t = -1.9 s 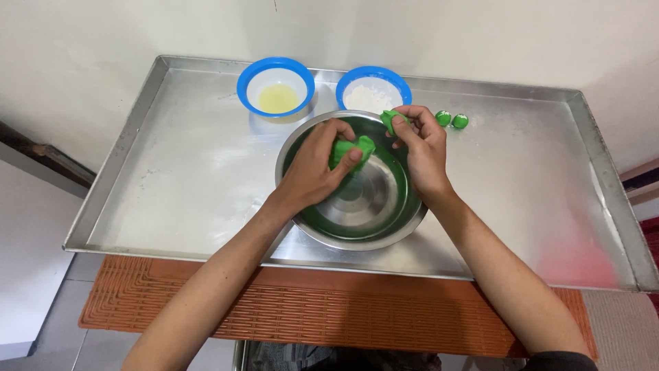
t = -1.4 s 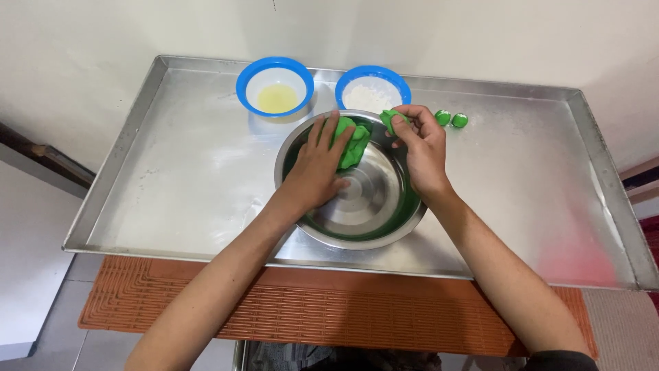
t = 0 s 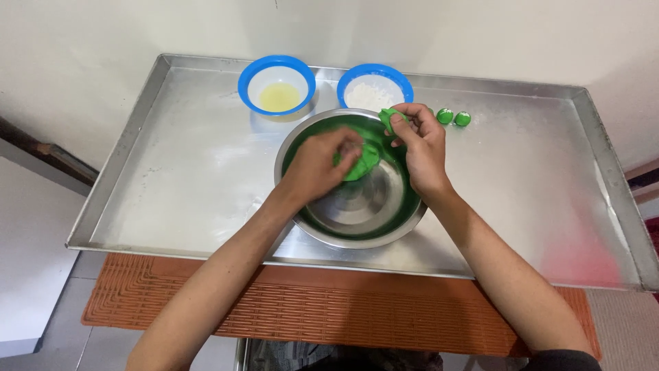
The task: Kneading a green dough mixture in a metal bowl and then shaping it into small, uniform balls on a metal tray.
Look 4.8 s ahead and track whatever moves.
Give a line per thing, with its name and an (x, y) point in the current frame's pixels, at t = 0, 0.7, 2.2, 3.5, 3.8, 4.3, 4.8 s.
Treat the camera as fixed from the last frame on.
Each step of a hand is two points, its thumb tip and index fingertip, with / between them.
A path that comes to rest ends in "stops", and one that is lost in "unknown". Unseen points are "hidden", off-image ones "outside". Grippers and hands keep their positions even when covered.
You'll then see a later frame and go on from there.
steel mixing bowl: (351, 178) (351, 178) (180, 161) (159, 156) stops
large green dough lump: (354, 162) (351, 174) (191, 175) (164, 165) stops
small green dough piece: (391, 120) (392, 118) (395, 137) hidden hidden (371, 137) (389, 130)
left hand: (358, 153)/(359, 140) (346, 191)/(344, 156) (246, 146)/(214, 156) (337, 122)/(335, 131) (326, 117)/(325, 150) (369, 155)/(375, 118) (355, 131)/(350, 116)
right hand: (396, 116)/(392, 110) (396, 116)/(393, 110) (404, 109)/(388, 124) (402, 110)/(361, 119) (401, 109)/(362, 122) (380, 125)/(361, 121) (395, 115)/(381, 138)

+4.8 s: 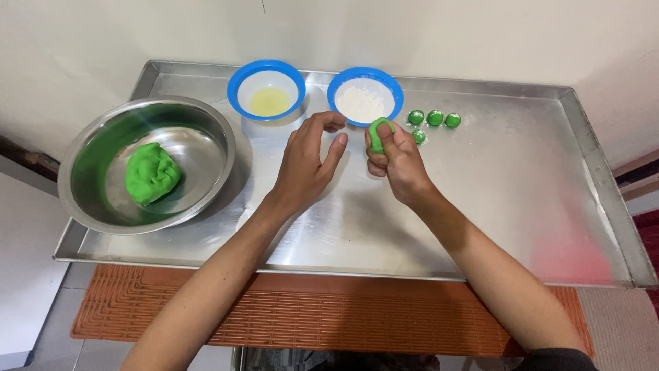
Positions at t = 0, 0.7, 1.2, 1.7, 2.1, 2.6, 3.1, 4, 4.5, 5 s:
small green dough piece: (379, 134) (378, 137) (365, 126) (381, 137) (354, 117) (333, 127) (332, 132) (341, 141) (349, 143) (351, 143)
left hand: (345, 136)/(340, 120) (342, 133)/(340, 125) (342, 131)/(340, 125) (336, 129)/(338, 124) (307, 113)/(324, 131) (336, 134)/(331, 123) (325, 122)/(338, 136) (347, 151)/(345, 139) (365, 163)/(345, 125) (357, 160)/(351, 136)
right hand: (385, 119)/(372, 142) (374, 139)/(365, 132) (386, 125)/(362, 102) (386, 118)/(368, 129) (388, 126)/(364, 97) (400, 134)/(366, 95) (404, 118)/(377, 98) (364, 132)/(341, 154) (365, 135)/(354, 148) (357, 143)/(354, 144)

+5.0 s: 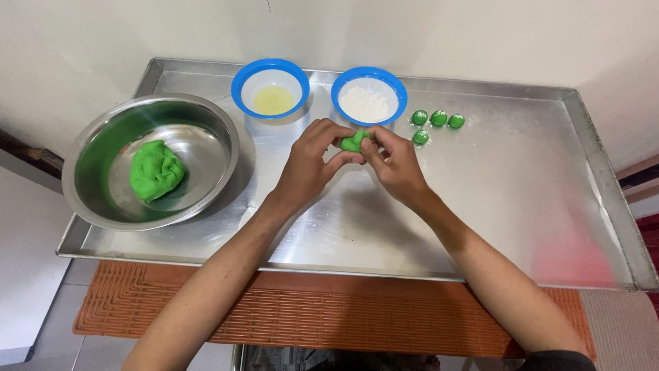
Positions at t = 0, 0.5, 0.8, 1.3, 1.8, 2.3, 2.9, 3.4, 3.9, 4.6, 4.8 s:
small green dough piece: (354, 141) (347, 128) (363, 133) (341, 119) (369, 110) (342, 124) (349, 122) (353, 112) (350, 120) (367, 130) (359, 121)
left hand: (361, 158)/(355, 134) (339, 126)/(346, 123) (358, 146)/(357, 126) (339, 121)/(336, 120) (376, 126)/(370, 92) (335, 112)/(339, 111) (340, 121)/(344, 117) (354, 123)/(350, 95) (343, 121)/(340, 115) (367, 136)/(361, 131) (355, 124)/(355, 120)
right hand: (361, 141)/(358, 142) (362, 139)/(359, 138) (373, 129)/(370, 130) (356, 111)/(339, 116) (384, 100)/(370, 114) (358, 117)/(346, 119) (367, 114)/(359, 120) (364, 116)/(363, 108) (363, 122)/(354, 108) (377, 108)/(367, 125) (379, 107)/(366, 114)

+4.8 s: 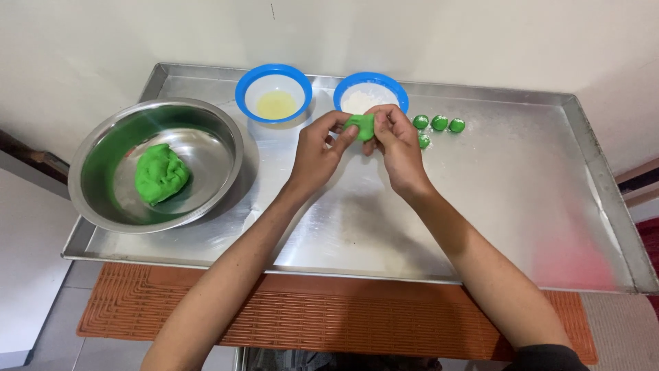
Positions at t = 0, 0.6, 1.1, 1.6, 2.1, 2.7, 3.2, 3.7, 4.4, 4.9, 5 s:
small green dough piece: (360, 127) (350, 134) (343, 136) (353, 129) (351, 139) (352, 138) (360, 135) (363, 141) (361, 136) (353, 131) (358, 127)
left hand: (357, 129)/(357, 126) (339, 119)/(341, 124) (335, 110)/(337, 134) (357, 127)/(349, 131) (349, 123)/(356, 138) (347, 117)/(357, 149) (354, 128)/(358, 147) (361, 139)/(356, 147) (361, 138)/(354, 137) (351, 130)/(351, 117) (359, 134)/(360, 115)
right hand: (380, 112)/(367, 120) (374, 114)/(362, 115) (354, 130)/(346, 153) (373, 119)/(355, 138) (361, 124)/(358, 163) (381, 116)/(359, 162) (366, 119)/(358, 144) (377, 114)/(364, 138) (382, 109)/(367, 143) (362, 129)/(356, 117) (370, 121)/(363, 113)

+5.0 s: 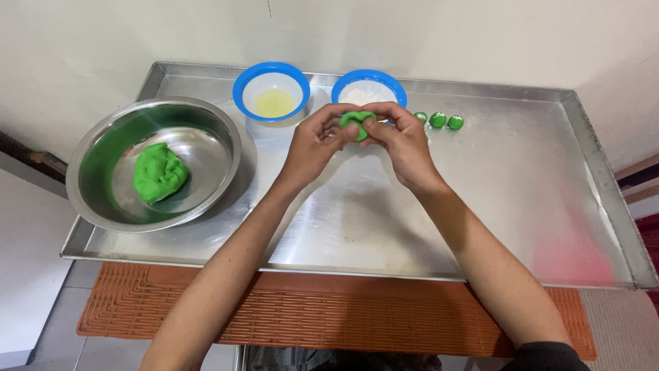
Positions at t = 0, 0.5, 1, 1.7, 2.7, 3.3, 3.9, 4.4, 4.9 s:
small green dough piece: (356, 125) (338, 126) (352, 127) (346, 127) (354, 126) (343, 134) (358, 119) (345, 137) (365, 117)
left hand: (357, 132)/(358, 112) (335, 108)/(338, 125) (361, 131)/(358, 128) (339, 117)/(348, 126) (361, 140)/(358, 109) (339, 119)/(339, 128) (365, 139)/(360, 96) (341, 117)/(339, 133) (358, 132)/(368, 105)
right hand: (368, 119)/(361, 110) (348, 141)/(344, 118) (368, 120)/(363, 118) (349, 132)/(348, 119) (373, 111)/(367, 106) (359, 121)/(345, 127) (372, 109)/(367, 114) (357, 122)/(345, 141) (370, 113)/(358, 111)

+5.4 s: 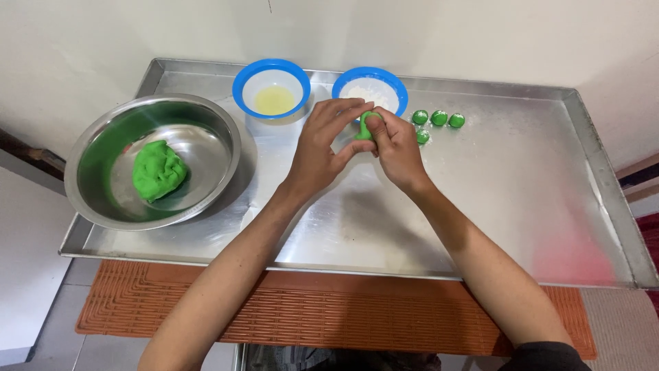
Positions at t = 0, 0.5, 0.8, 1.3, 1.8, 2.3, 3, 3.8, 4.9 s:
small green dough piece: (367, 125) (347, 121) (344, 125) (356, 125) (348, 131) (348, 123) (359, 116) (338, 124) (362, 120)
left hand: (371, 148)/(370, 107) (338, 109)/(335, 119) (332, 104)/(335, 123) (362, 131)/(355, 120) (343, 113)/(345, 134) (355, 126)/(352, 122) (363, 134)/(361, 93) (340, 115)/(341, 128) (360, 133)/(368, 103)
right hand: (371, 115)/(361, 129) (368, 123)/(352, 98) (342, 142)/(340, 108) (374, 113)/(362, 145) (342, 139)/(349, 131) (368, 116)/(355, 144) (360, 119)/(367, 135) (352, 130)/(344, 115) (391, 103)/(351, 119)

